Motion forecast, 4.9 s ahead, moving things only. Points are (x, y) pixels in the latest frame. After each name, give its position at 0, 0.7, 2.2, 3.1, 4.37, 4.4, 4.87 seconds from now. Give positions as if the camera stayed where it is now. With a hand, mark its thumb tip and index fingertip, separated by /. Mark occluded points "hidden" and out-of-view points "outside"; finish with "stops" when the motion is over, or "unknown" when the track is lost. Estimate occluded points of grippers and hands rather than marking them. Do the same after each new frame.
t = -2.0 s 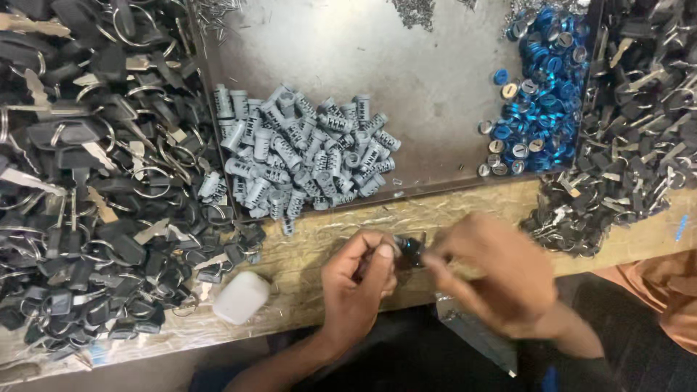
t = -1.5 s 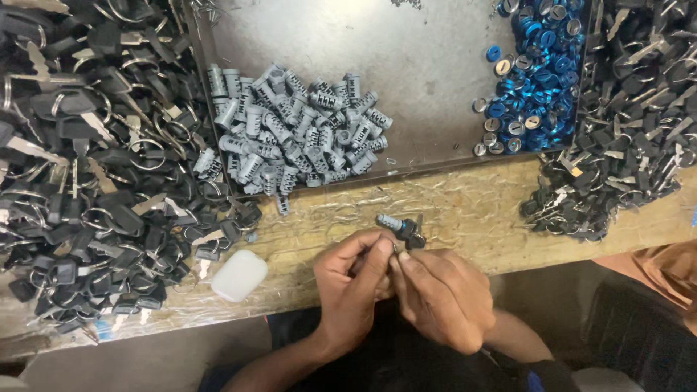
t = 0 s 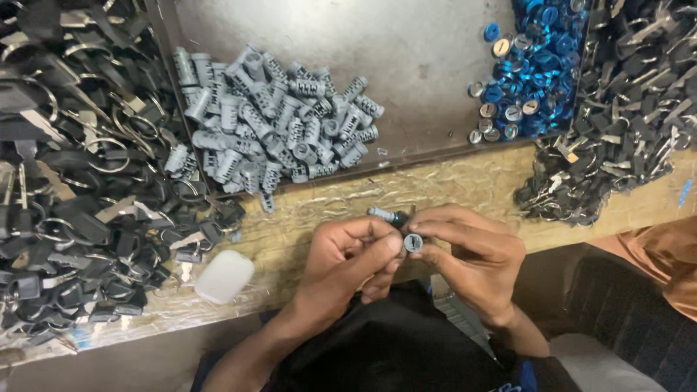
black keys on a ring with blue-capped lock cylinder: (392, 218) (392, 218) (392, 218) (392, 218) (396, 236) (391, 240) (392, 228)
gray slotted lock cylinder: (413, 243) (398, 247) (371, 232) hidden (356, 260) (358, 261) hidden
blue lock cap: hidden hidden (477, 58) hidden (365, 260) (366, 262) hidden
left hand: (391, 242)/(397, 255) (385, 244)/(383, 252) (369, 231)/(368, 223) (406, 293)/(411, 283) (372, 264)/(372, 253) (373, 265)/(372, 252) (394, 255)/(389, 256)
right hand: (421, 250)/(420, 227) (396, 244)/(414, 239) (476, 97)/(476, 70) (394, 294)/(411, 282) (384, 268)/(402, 261) (385, 268)/(403, 262) (404, 253)/(411, 244)

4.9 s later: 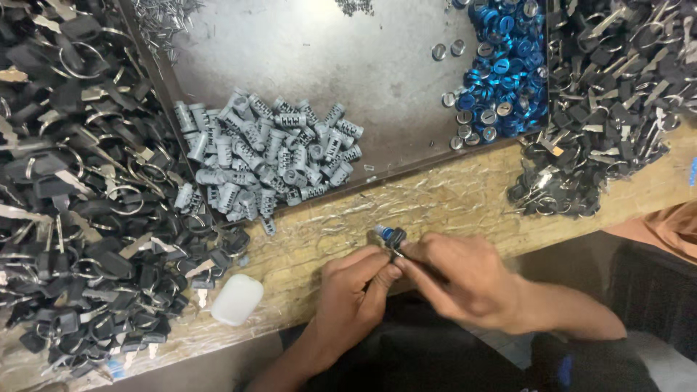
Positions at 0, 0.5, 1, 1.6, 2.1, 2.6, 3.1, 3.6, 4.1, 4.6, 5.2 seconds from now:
left hand: (398, 265)/(393, 266) (395, 254)/(394, 257) (374, 230)/(377, 244) (363, 221)/(372, 213) (359, 236)/(365, 230) (366, 241)/(367, 244) (395, 254)/(394, 248) (385, 251)/(382, 248) (380, 244)/(383, 249) (374, 238)/(381, 242) (388, 249)/(395, 246)
right hand: (407, 262)/(411, 253) outside outside (415, 136)/(424, 134) (407, 136)/(406, 128) (407, 44)/(407, 42) (411, 241)/(416, 238) (400, 247)/(409, 237) (457, 30)/(459, 18) (426, 133)/(437, 127) (399, 247)/(408, 249)

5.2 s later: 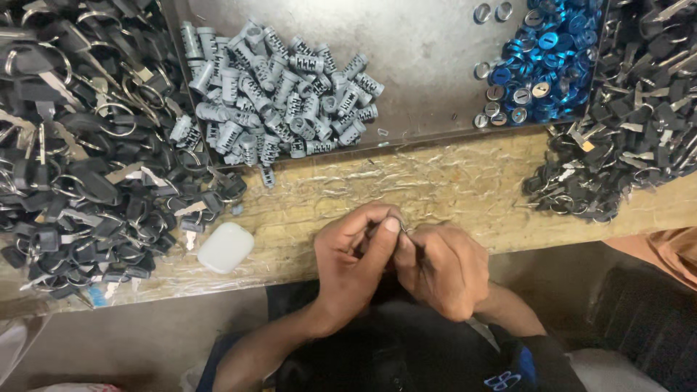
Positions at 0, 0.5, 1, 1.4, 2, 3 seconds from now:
gray slotted lock cylinder: (354, 66) (354, 66) (354, 66) (426, 133) (412, 235) (391, 241)
left hand: (392, 224)/(400, 223) (382, 222)/(390, 221) (370, 212)/(369, 217) (369, 206)/(378, 217) (393, 230)/(395, 243) (387, 240)/(387, 231)
right hand: (404, 223)/(414, 227) (404, 233)/(389, 210) (377, 79)/(371, 46) (430, 142)/(430, 119) (420, 239)/(420, 220) (380, 239)/(404, 229)

